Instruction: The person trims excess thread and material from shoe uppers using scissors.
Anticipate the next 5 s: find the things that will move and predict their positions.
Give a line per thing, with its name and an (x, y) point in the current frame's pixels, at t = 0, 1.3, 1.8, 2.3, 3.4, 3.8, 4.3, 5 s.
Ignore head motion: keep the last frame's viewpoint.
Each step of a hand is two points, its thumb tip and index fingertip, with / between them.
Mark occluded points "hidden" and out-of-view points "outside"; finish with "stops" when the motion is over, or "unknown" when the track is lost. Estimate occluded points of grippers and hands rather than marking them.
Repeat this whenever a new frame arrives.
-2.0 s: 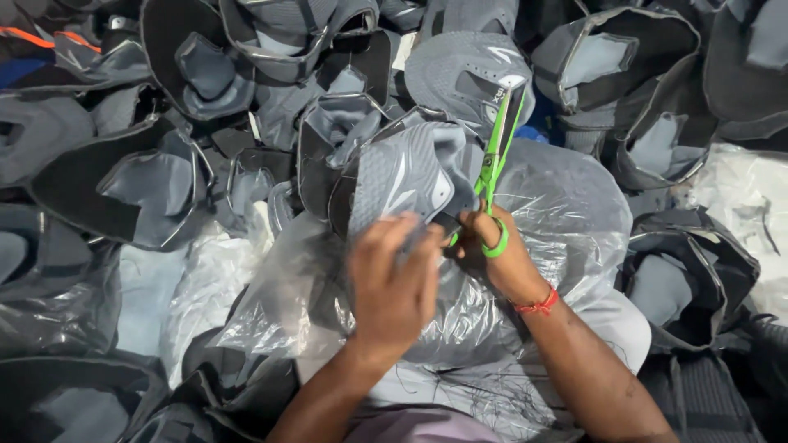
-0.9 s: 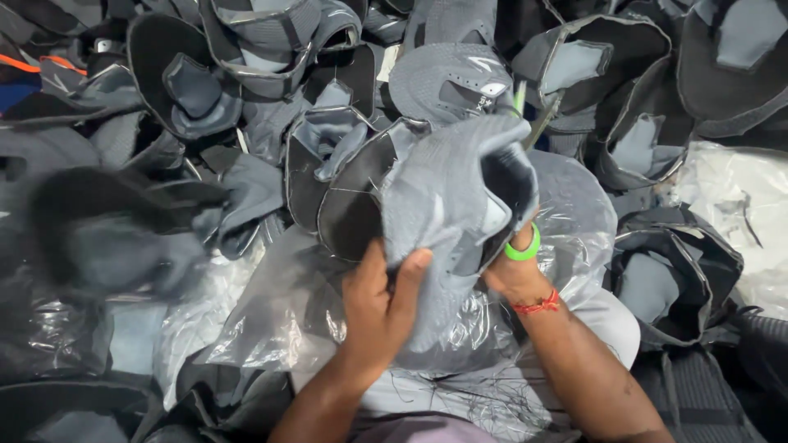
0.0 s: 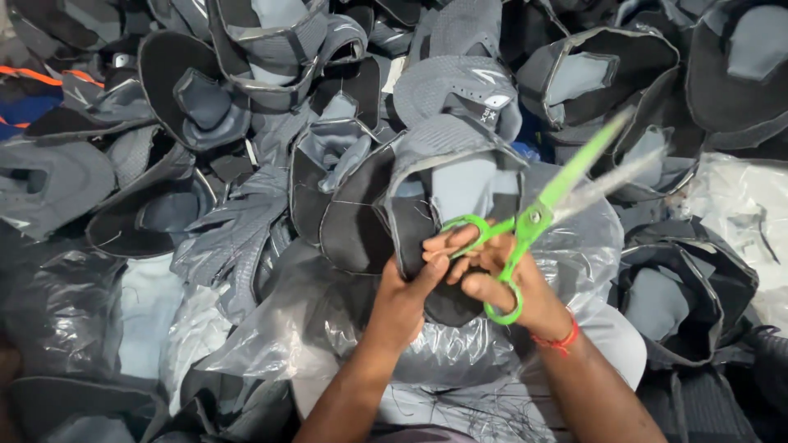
green-handled scissors: (533, 219) (418, 239) (412, 239) (412, 236) (407, 248) (408, 247) (538, 179) (518, 182)
grey shoe upper with black lining: (453, 215) (267, 175) (284, 188) (291, 190) (310, 193) (311, 192) (427, 212) (418, 216)
left hand: (443, 257)/(456, 233) (328, 249)/(310, 231) (325, 250)/(312, 231) (329, 249)/(316, 231) (311, 242)/(308, 224) (314, 239)/(309, 218) (394, 252)/(364, 217) (391, 232)/(382, 244)
right hand: (469, 279)/(456, 240) (420, 282)/(454, 260) (415, 280)/(450, 262) (419, 273)/(452, 258) (414, 288)/(449, 264) (416, 287)/(450, 264) (475, 238)/(470, 223) (470, 243)/(462, 233)

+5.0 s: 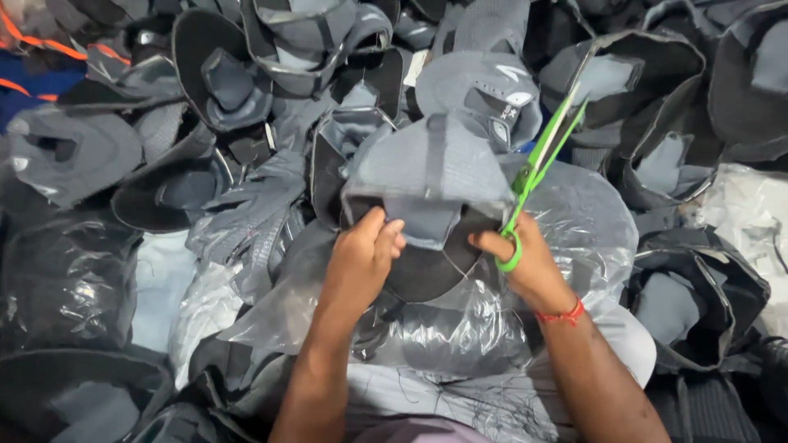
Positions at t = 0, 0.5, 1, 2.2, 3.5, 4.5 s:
green-handled scissors: (529, 178) (502, 180) (443, 247) (528, 179) (438, 241) (431, 274)
left hand: (400, 222)/(390, 233) (399, 196)/(402, 199) (378, 193)/(387, 199) (335, 196)/(334, 186) (357, 202)/(355, 199) (373, 205)/(374, 206)
right hand: (477, 238)/(470, 227) (480, 219)/(510, 219) (465, 279)/(464, 312) (503, 228)/(505, 241) (443, 289)/(461, 299) (455, 295)/(452, 335)

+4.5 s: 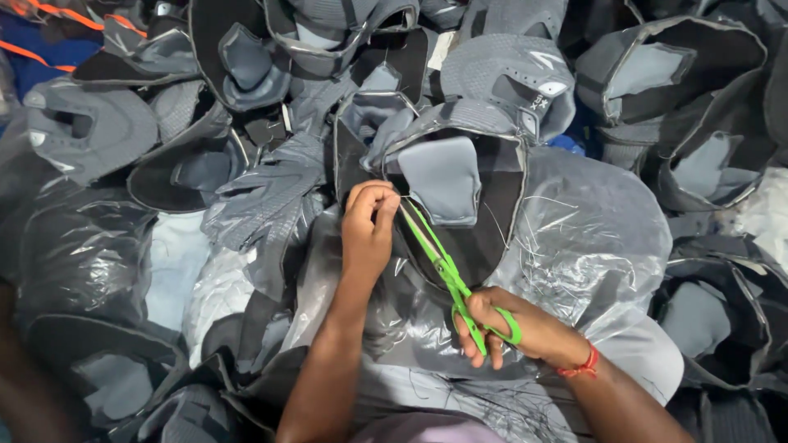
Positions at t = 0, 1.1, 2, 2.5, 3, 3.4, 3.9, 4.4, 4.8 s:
green-handled scissors: (448, 271) (459, 240) (489, 212) (599, 180) (656, 196) (654, 197) (590, 205) (663, 208) (586, 205)
grey shoe upper with black lining: (451, 197) (451, 193) (480, 164) (429, 144) (537, 176) (529, 185) (478, 229) (482, 228) (452, 303)
left hand: (393, 196)/(393, 197) (412, 195)/(377, 179) (452, 185)/(443, 179) (373, 183)/(377, 157) (536, 363)/(528, 324) (441, 229)/(406, 179) (412, 250)/(453, 257) (401, 224)/(450, 257) (416, 209)/(439, 198)
right hand: (472, 294)/(466, 334) (463, 294)/(469, 303) (474, 266)/(483, 272) (560, 234)/(539, 224) (566, 216)/(566, 207) (558, 227)/(552, 204) (509, 252)/(498, 227) (553, 218)/(571, 210) (511, 243)/(517, 234)

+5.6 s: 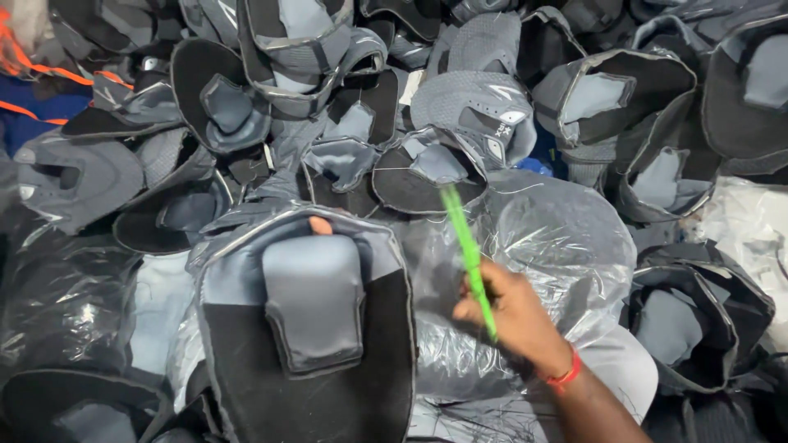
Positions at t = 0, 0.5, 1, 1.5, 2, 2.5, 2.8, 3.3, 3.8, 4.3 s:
green-handled scissors: (470, 258) (434, 285) (434, 285) (456, 246) (488, 230) (558, 204) (651, 253) (561, 215) (440, 288) (457, 284)
grey shoe upper with black lining: (308, 322) (292, 328) (291, 329) (301, 215) hidden hidden hidden hidden hidden hidden
grey shoe upper with black lining: (428, 172) (428, 172) (428, 172) (428, 172) (428, 172) (395, 116) (284, 155) (304, 131) (421, 163) (437, 121)
left hand: (356, 256)/(367, 240) (314, 282)/(321, 267) (308, 244)/(310, 228) (313, 232)/(311, 219) (635, 397)/(696, 373) (363, 147)/(348, 120) (357, 196)/(351, 163) (326, 193)/(340, 137) (345, 221)/(401, 181) (344, 215)/(371, 169)
right hand: (452, 311)/(467, 291) (434, 338)/(457, 304) (437, 339)/(457, 332) (447, 288)/(468, 302) (479, 271)/(490, 287) (515, 249)/(518, 251) (564, 245)/(563, 245) (502, 261)/(505, 253) (518, 332)/(453, 362) (536, 324)/(476, 355)

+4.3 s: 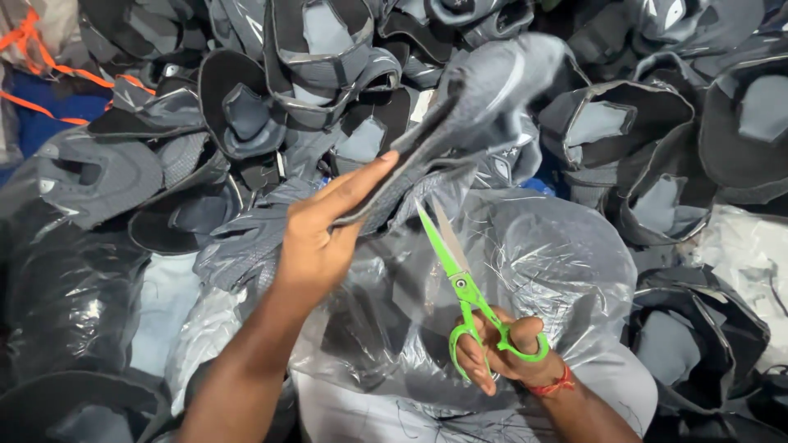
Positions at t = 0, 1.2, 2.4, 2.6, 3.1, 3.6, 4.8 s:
green-handled scissors: (463, 285) (449, 269) (461, 272) (453, 295) (487, 300) (469, 282) (578, 230)
grey shoe upper with black lining: (456, 123) (407, 125) (424, 169) (406, 171) (437, 198) (440, 206) (475, 214)
left hand: (361, 209)/(391, 165) (330, 194)/(328, 165) (358, 195)/(376, 181) (332, 185)/(349, 181) (363, 210)/(384, 200) (362, 220)/(385, 203) (422, 292)/(417, 259)
right hand: (540, 326)/(479, 356) (485, 321)/(461, 340) (530, 322)/(485, 350) (539, 334)/(475, 367) (593, 319)/(514, 390) (561, 304)/(499, 365) (573, 298)/(535, 255)

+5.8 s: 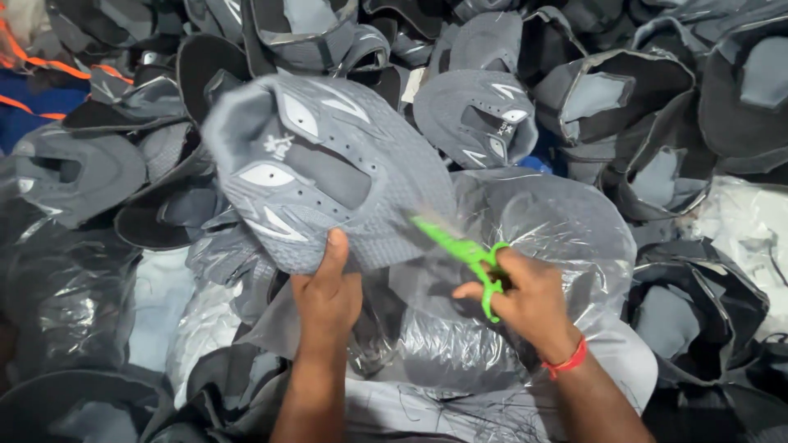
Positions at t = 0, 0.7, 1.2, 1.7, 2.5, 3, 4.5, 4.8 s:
green-handled scissors: (465, 251) (456, 248) (453, 245) (438, 259) (439, 260) (439, 261) (520, 241) (453, 265)
grey shoe upper with black lining: (326, 172) (334, 177) (337, 175) (309, 182) (313, 185) (319, 182) (366, 193) (319, 180)
left hand: (341, 242)/(333, 218) (357, 250)/(345, 220) (353, 247)/(339, 213) (351, 248)/(345, 227) (376, 251)/(368, 238) (380, 251)/(368, 233) (358, 250)/(363, 236) (330, 248)/(332, 243)
right hand: (460, 292)/(496, 272) (448, 290)/(488, 275) (452, 283)/(485, 278) (433, 300)/(478, 282) (432, 308)/(473, 285) (436, 302)/(479, 292) (474, 285)/(479, 282) (448, 299)/(486, 286)

